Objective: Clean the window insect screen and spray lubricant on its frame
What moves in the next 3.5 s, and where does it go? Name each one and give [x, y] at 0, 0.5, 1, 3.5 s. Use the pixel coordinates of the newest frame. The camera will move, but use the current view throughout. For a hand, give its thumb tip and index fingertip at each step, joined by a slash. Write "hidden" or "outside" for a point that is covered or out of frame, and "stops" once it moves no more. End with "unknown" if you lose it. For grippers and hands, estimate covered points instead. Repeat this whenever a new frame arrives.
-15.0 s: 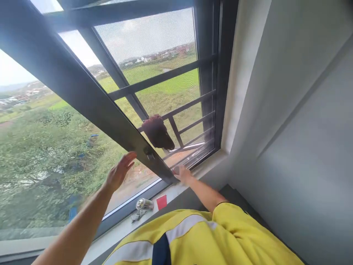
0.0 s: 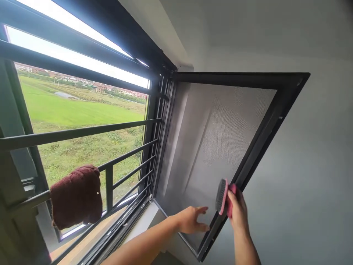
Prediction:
pink scrub brush: [225, 197] [146, 206] outside outside
left hand: [209, 235]/[208, 212] outside unknown
right hand: [230, 193]/[231, 186] [158, 195]/[161, 187] outside outside

